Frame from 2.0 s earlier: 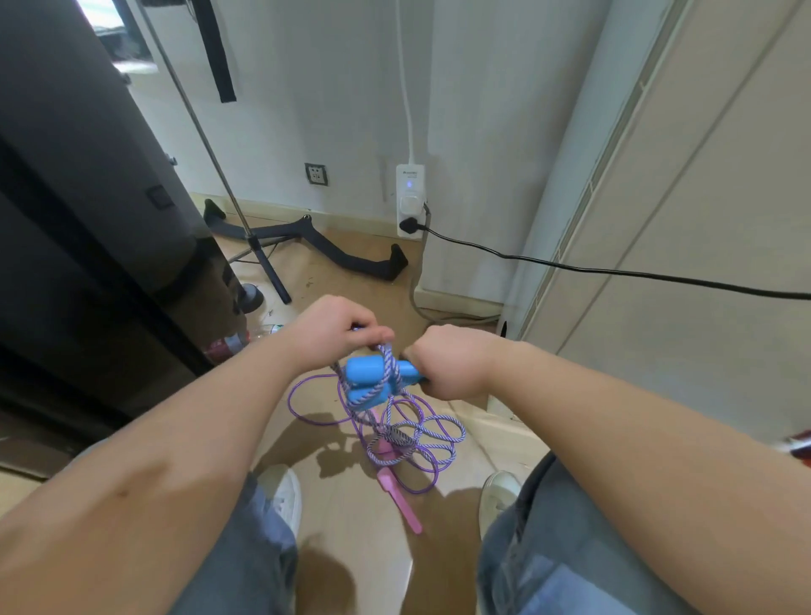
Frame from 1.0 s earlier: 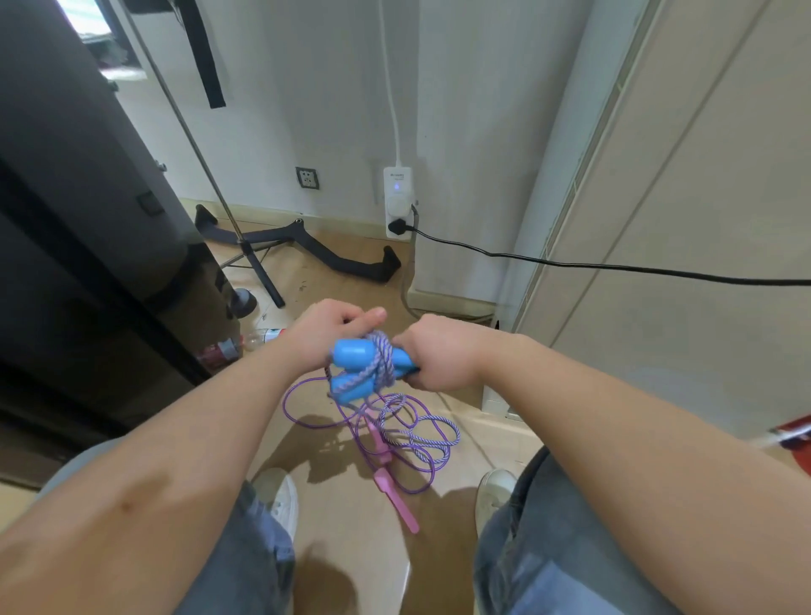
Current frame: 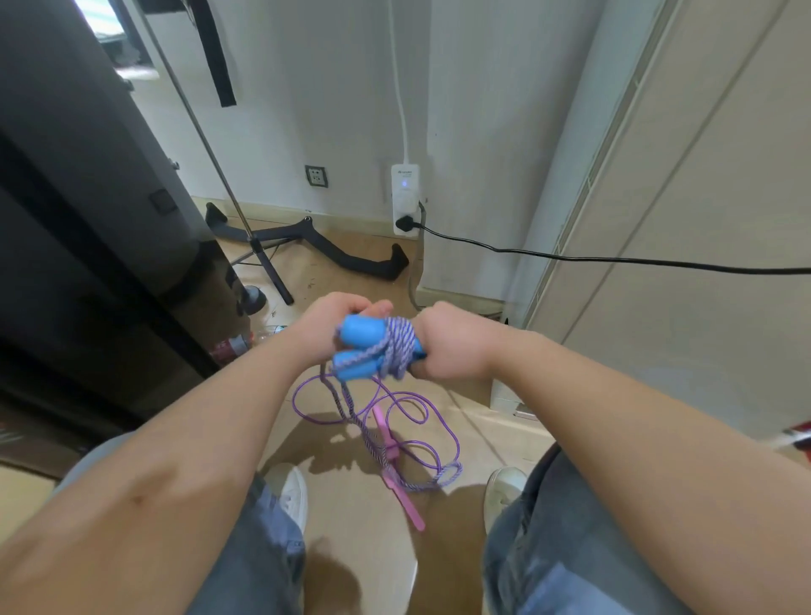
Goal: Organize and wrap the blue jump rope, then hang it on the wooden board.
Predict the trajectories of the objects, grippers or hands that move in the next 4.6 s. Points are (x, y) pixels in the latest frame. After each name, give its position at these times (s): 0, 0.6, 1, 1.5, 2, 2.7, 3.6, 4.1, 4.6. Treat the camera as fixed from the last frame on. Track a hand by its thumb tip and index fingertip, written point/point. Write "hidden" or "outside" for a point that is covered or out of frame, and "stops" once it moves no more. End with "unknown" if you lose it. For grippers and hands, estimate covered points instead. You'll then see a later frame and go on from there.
blue jump rope with striped cord: (385, 347) (432, 324) (381, 333) (440, 302) (382, 344) (418, 346) (400, 276) (438, 275) (425, 301)
left hand: (384, 303)/(372, 326) (423, 320)/(395, 339) (383, 313)/(361, 330) (417, 319)/(390, 341) (371, 287)/(356, 321) (417, 335)/(372, 345) (368, 289)/(373, 312) (395, 318)/(395, 347) (399, 329)/(389, 356)
right hand: (411, 362)/(425, 357) (446, 338)/(454, 326) (398, 354)/(403, 344) (445, 321)/(457, 311) (402, 367)/(413, 362) (433, 354)/(438, 344) (409, 324)/(414, 321) (442, 290)/(459, 298) (447, 318)/(457, 297)

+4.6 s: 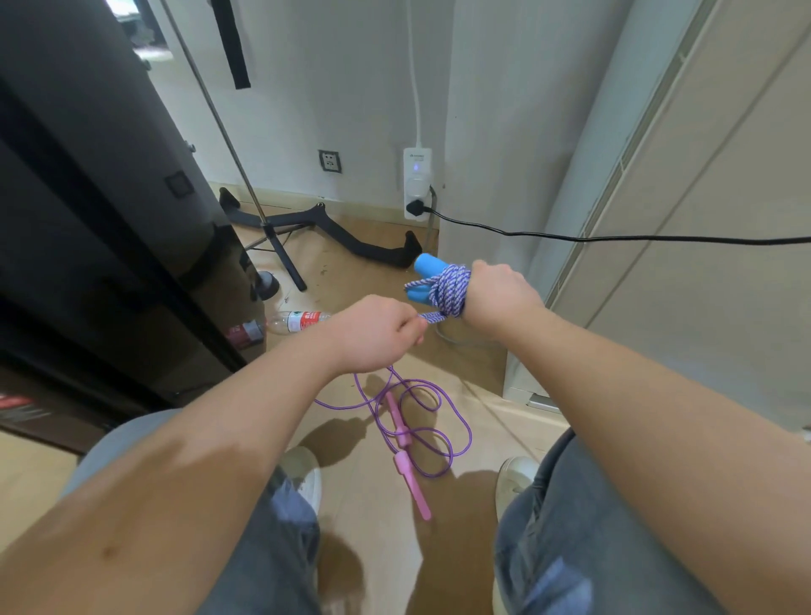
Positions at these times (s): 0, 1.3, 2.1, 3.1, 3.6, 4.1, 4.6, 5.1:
blue jump rope with striped cord: (446, 287) (431, 282) (421, 316) (426, 338) (420, 322) (419, 345) (405, 320) (404, 321)
left hand: (421, 314)/(410, 341) (414, 278)/(422, 263) (398, 313)/(414, 290) (409, 295)/(412, 293) (404, 288)/(402, 298) (420, 295)/(420, 292) (428, 315)/(429, 267) (417, 323)/(405, 285)
right hand: (467, 305)/(477, 283) (429, 313)/(437, 285) (436, 300)/(413, 290) (440, 287)/(427, 284) (434, 303)/(419, 283) (422, 303)/(419, 304) (420, 263)/(423, 288) (420, 260)/(431, 286)

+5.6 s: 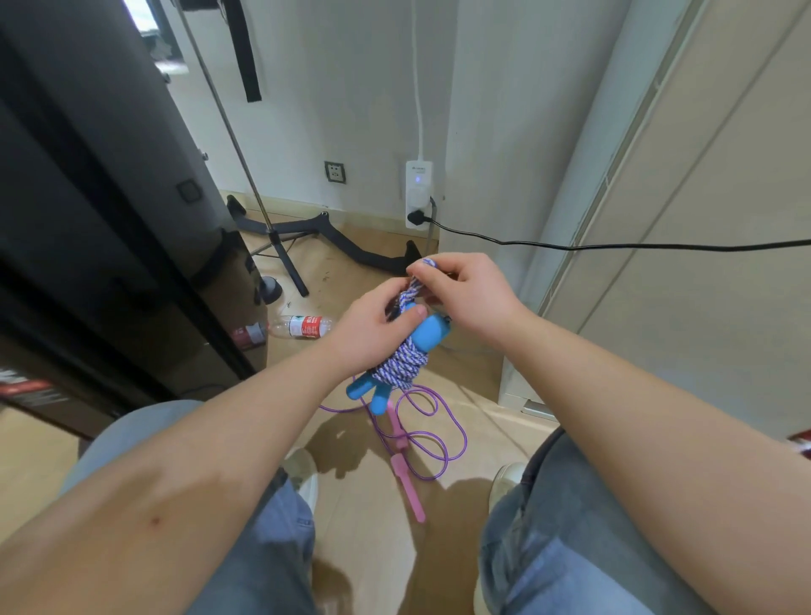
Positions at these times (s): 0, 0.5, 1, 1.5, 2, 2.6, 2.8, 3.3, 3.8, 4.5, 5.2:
blue jump rope with striped cord: (404, 355) (406, 342) (430, 333) (415, 329) (393, 315) (367, 217) (366, 128) outside outside outside outside
left hand: (418, 303)/(424, 290) (414, 283)/(422, 289) (420, 276)/(423, 288) (412, 272)/(423, 269) (387, 275)/(387, 259) (359, 154)/(359, 161) (349, 35)/(350, 47) outside outside outside outside
right hand: (416, 265)/(409, 281) (444, 252)/(439, 277) (429, 259)/(426, 269) (411, 257)/(410, 260) (389, 262)/(383, 262) (363, 149)/(350, 143) (351, 40)/(344, 27) outside outside outside outside

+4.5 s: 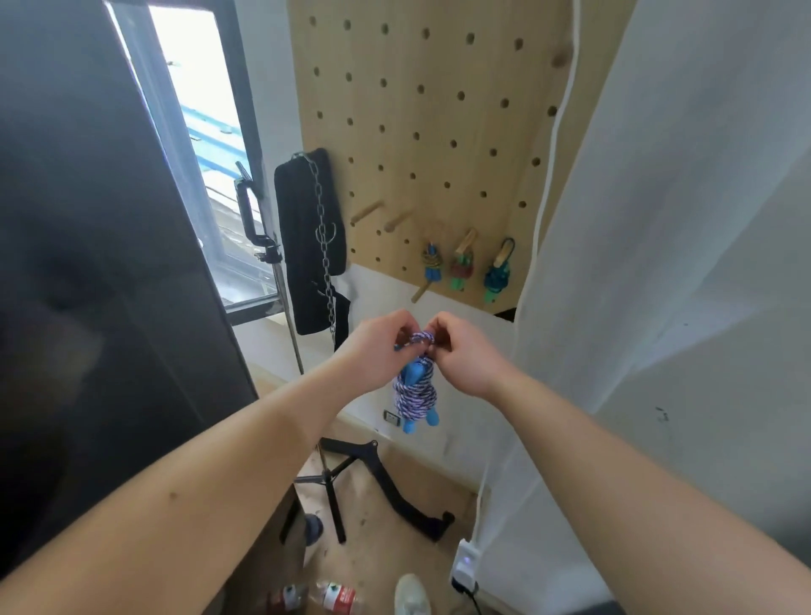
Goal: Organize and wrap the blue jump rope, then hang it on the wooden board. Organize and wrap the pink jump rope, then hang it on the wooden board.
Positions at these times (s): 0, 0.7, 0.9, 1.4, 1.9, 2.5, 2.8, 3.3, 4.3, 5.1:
blue jump rope with striped cord: (416, 387) (387, 269) (379, 254) (394, 247) (402, 250) (400, 255) (400, 255) (400, 255) hidden hidden
left hand: (423, 342)/(415, 336) (387, 226)/(386, 221) (379, 223)/(379, 219) (395, 210)/(396, 210) (369, 212)/(378, 210) (384, 314)/(388, 300) (418, 393)/(415, 376) (464, 556)/(445, 520) outside outside
right hand: (432, 345)/(426, 342) (396, 217)/(395, 220) (392, 215)/(395, 212) (415, 208)/(412, 206) (418, 208)/(417, 207) (417, 307)/(413, 297) (446, 395)/(443, 377) (494, 580)/(486, 545) outside outside

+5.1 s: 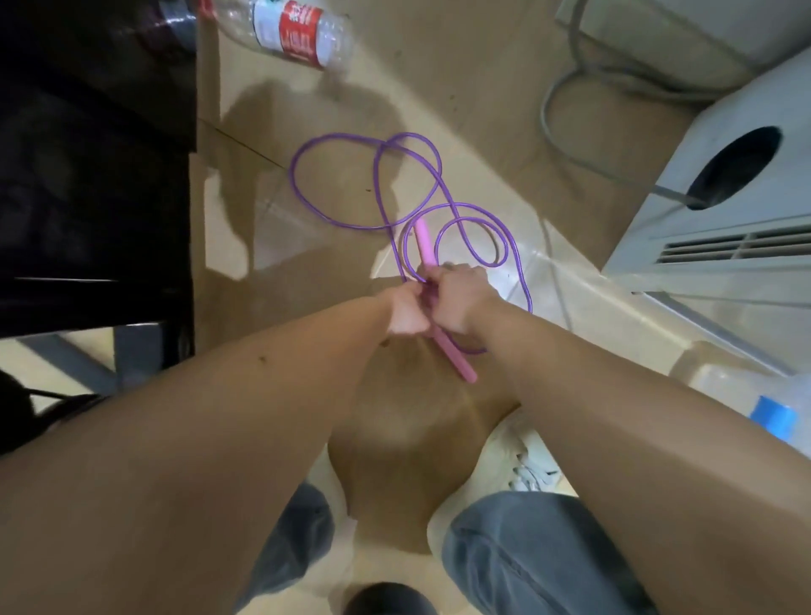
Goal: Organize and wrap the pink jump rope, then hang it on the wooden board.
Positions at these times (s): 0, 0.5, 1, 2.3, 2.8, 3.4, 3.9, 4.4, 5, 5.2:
pink jump rope with purple cord: (427, 276) (418, 267) (464, 353) hidden hidden hidden hidden hidden hidden hidden
left hand: (428, 325)/(424, 301) (405, 289)/(404, 284) (377, 239)/(401, 267) unknown
right hand: (424, 296)/(417, 284) (443, 270)/(435, 270) (537, 233)/(496, 230) unknown

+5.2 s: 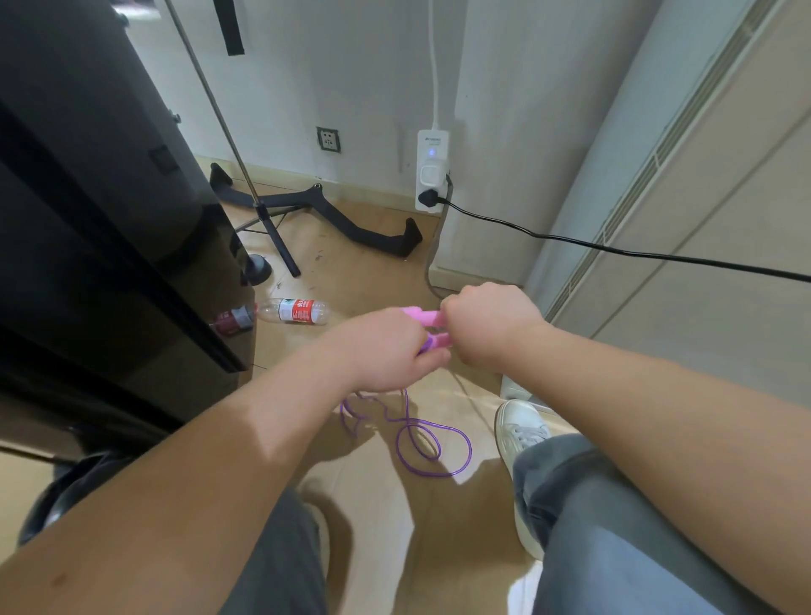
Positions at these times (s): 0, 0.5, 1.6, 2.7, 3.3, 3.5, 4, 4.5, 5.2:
pink jump rope with purple cord: (428, 328) (396, 318) (394, 328) (401, 354) (455, 284) (448, 330) (400, 342) (456, 276) (401, 332)
left hand: (447, 343)/(404, 369) (399, 284)/(375, 306) (383, 316)/(376, 320) (416, 277)/(395, 312) (453, 354)/(428, 362) (460, 320)/(408, 334) (399, 279)/(394, 312) (448, 326)/(437, 369) (402, 296)/(390, 318)
right hand: (459, 327)/(458, 326) (421, 331)/(436, 328) (421, 339)/(438, 337) (429, 357)/(446, 357) (491, 301)/(493, 297) (469, 332)/(474, 330) (422, 349)/(435, 347) (489, 300)/(490, 292) (411, 349)/(428, 341)

